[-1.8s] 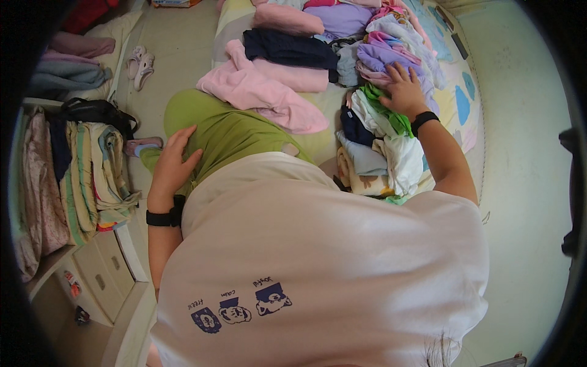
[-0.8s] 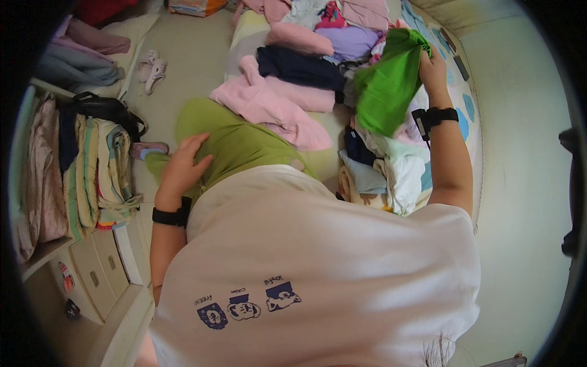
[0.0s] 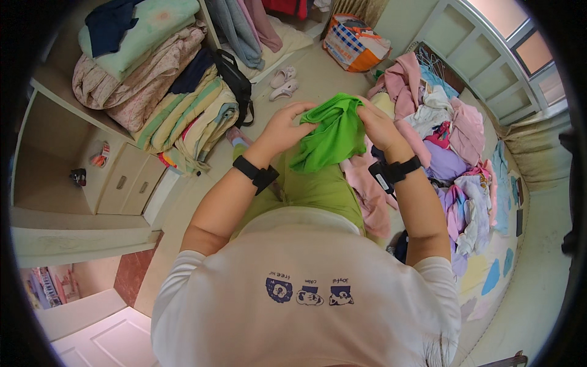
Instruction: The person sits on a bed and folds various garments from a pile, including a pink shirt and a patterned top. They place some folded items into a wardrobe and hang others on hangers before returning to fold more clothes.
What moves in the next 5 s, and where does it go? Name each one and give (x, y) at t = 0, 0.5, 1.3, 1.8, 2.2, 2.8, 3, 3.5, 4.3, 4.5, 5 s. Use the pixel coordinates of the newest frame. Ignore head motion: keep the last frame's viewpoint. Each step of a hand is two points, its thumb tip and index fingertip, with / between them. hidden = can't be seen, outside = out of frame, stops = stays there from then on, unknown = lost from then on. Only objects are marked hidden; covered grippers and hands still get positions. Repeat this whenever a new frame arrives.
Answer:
bright green garment: (330, 131) (310, 146) (312, 153) (472, 193) (439, 207) stops
light blue garment: (395, 275) (395, 275) (395, 275) (395, 275) (395, 275) (411, 263) (416, 262) (454, 213) (468, 204) stops
cream jacket with orange animal pattern: (388, 289) (388, 289) (388, 289) (388, 289) (388, 289) (388, 289) (388, 289) (388, 289) (388, 289) (386, 285) (414, 262)
left hand: (313, 119)/(313, 102) (304, 137)/(306, 124) (296, 147)/(300, 139) (302, 148)/(305, 145) (325, 154)/(327, 151) (320, 160)/(323, 157) (324, 161)/(326, 158) (312, 159)/(315, 156) (328, 162)/(331, 160) (324, 162)/(327, 160) (327, 167)/(332, 163)
right hand: (355, 106)/(344, 98) (324, 129)/(319, 123) (342, 144)/(336, 131) (488, 200)/(492, 189) (426, 280)/(441, 265) (425, 270)/(425, 262) (430, 264)/(429, 258) (484, 216)/(480, 210) (392, 308)/(399, 295) (387, 299)/(394, 282) (428, 269)/(429, 255)

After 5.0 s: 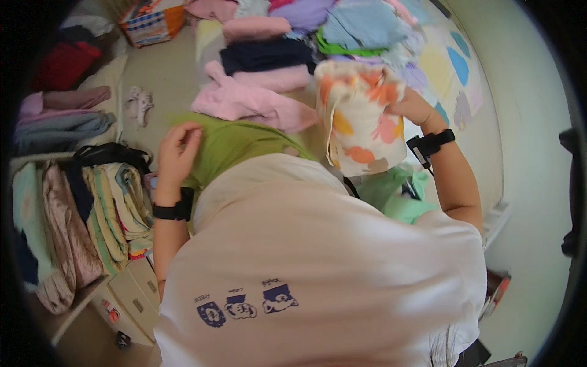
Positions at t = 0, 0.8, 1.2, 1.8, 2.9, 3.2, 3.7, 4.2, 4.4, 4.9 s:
cream jacket with orange animal pattern: (360, 117) (178, 131) (184, 132) (155, 142) (106, 146) (109, 147) (100, 147) (92, 165) (115, 167) (128, 174)
left hand: (196, 134)/(197, 126) (165, 137)/(155, 135) (142, 161)/(132, 158) (207, 124)/(171, 92) (65, 184)/(63, 181) (56, 196)/(60, 194) (53, 205)/(54, 204) (52, 225)/(55, 220) (84, 221)/(88, 218) (103, 210)/(100, 208)
right hand: (382, 110)/(371, 96) (194, 98)/(175, 92) (213, 63)/(213, 68) (173, 95)/(173, 94) (82, 82)/(77, 86) (84, 61)/(81, 64) (72, 89)/(73, 86) (60, 83)/(54, 86) (106, 94)/(110, 99) (130, 115)/(137, 120)

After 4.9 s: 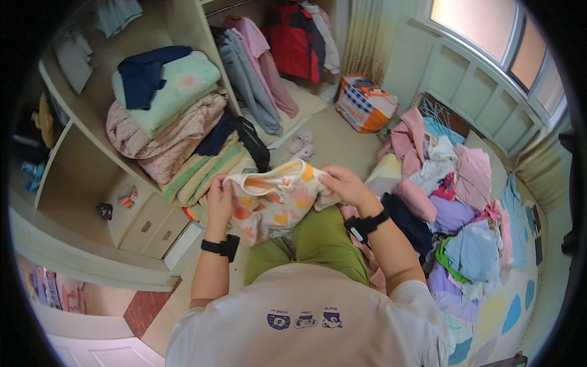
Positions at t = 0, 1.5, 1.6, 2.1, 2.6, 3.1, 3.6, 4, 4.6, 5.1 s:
cream jacket with orange animal pattern: (275, 197) (298, 162) (287, 147) (277, 75) (280, 73) (299, 67) (278, 51) (270, 50) (297, 61) (347, 70)
left hand: (232, 183)/(230, 177) (260, 134)/(256, 130) (265, 130)/(261, 124) (267, 70)/(262, 63) (281, 72)/(281, 75) (311, 63)/(309, 63) (277, 63)/(272, 64) (263, 40)/(249, 43) (274, 54)/(273, 54) (324, 52)/(320, 51)
right hand: (319, 177)/(317, 183) (318, 169)/(317, 171) (309, 160)/(308, 154) (266, 88)/(269, 80) (281, 44)/(278, 58) (301, 52)/(303, 55) (274, 30)/(271, 33) (255, 35)/(252, 45) (296, 49)/(295, 53) (394, 93)/(394, 95)

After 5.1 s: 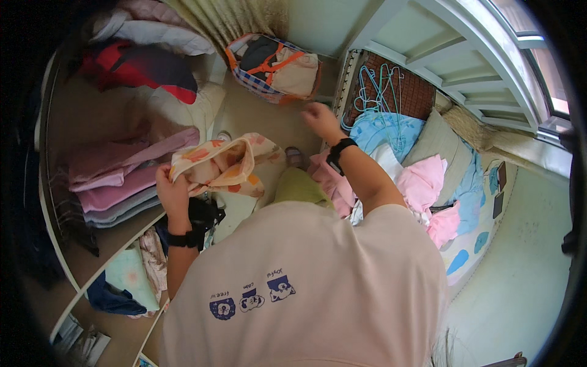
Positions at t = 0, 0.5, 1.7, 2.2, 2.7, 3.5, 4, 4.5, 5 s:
cream jacket with orange animal pattern: (225, 165) (243, 134) (231, 129) (214, 150) (150, 162) (161, 174) (156, 179) (154, 171) (130, 190)
white wire hanger: (382, 99) (379, 97) (468, 117) (266, 144) (202, 198) (90, 204) (101, 200) (81, 224) (77, 227)
left hand: (180, 170)/(173, 168) (210, 145)/(200, 140) (190, 124)/(182, 116) (182, 125)/(171, 124) (180, 150)/(172, 143) (114, 185)/(106, 176) (118, 218)/(111, 215) (122, 204)/(119, 200) (107, 211)/(103, 203)
right hand: (306, 117)/(308, 109) (373, 118)/(381, 116) (459, 126)/(453, 121) (309, 130)/(313, 135) (196, 135)/(208, 139) (202, 111)/(216, 102) (195, 104)/(190, 100) (167, 174)/(164, 166) (140, 131)/(147, 113)

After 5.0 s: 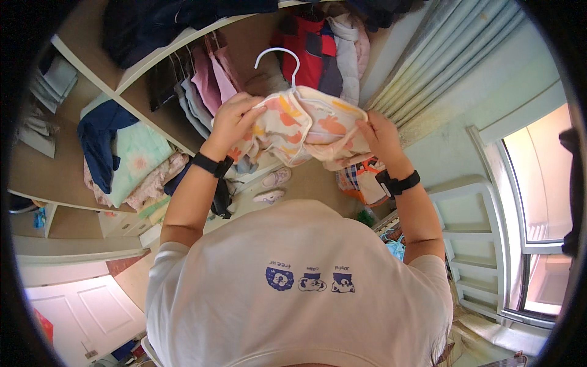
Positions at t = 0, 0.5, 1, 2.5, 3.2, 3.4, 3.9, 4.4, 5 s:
cream jacket with orange animal pattern: (298, 128) (306, 127) (313, 102) (305, 179) (302, 187) (304, 186) (306, 182) (305, 183) (287, 174)
white wire hanger: (293, 87) (314, 60) (362, 40) hidden hidden hidden hidden hidden hidden
left hand: (262, 109)/(263, 102) (271, 116)/(263, 114) (266, 101)/(244, 89) (298, 188)/(312, 169) (304, 206)/(311, 186) (308, 203)/(317, 184) (307, 203)/(317, 181) (304, 202)/(313, 180) (276, 186)/(286, 168)
right hand: (354, 122)/(361, 120) (362, 80)/(362, 90) (386, 89)/(379, 76) (331, 169)/(332, 167) (330, 193)/(330, 189) (330, 193)/(330, 190) (330, 197)/(331, 195) (331, 184)/(335, 183) (327, 195)/(323, 199)

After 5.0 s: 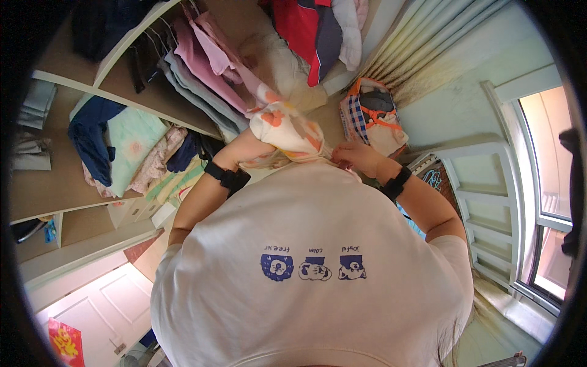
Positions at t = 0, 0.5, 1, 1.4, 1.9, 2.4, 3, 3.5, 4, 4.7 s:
cream jacket with orange animal pattern: (289, 133) (296, 118) (305, 119) (297, 124) (297, 123) (285, 125) (299, 117) (308, 126) (301, 120) (310, 133)
white wire hanger: hidden hidden (349, 88) (330, 81) (335, 90) (313, 100) (326, 95) (337, 93) (341, 80) hidden
left hand: (278, 148)/(288, 127) (267, 119)/(261, 110) (309, 118)/(306, 126) (306, 126)/(302, 130) (289, 119)/(289, 126) (296, 127)/(294, 133) (307, 127)/(302, 122) (299, 149)/(294, 143) (280, 162)/(283, 150) (296, 122)/(298, 118)
right hand: (336, 153)/(331, 157) (320, 111)/(313, 119) (309, 106)/(302, 107) (305, 102)/(306, 105) (309, 122)/(313, 119) (304, 133)/(302, 123) (309, 112)/(314, 113) (337, 104)/(341, 108) (331, 93)/(336, 93) (323, 136)/(324, 130)

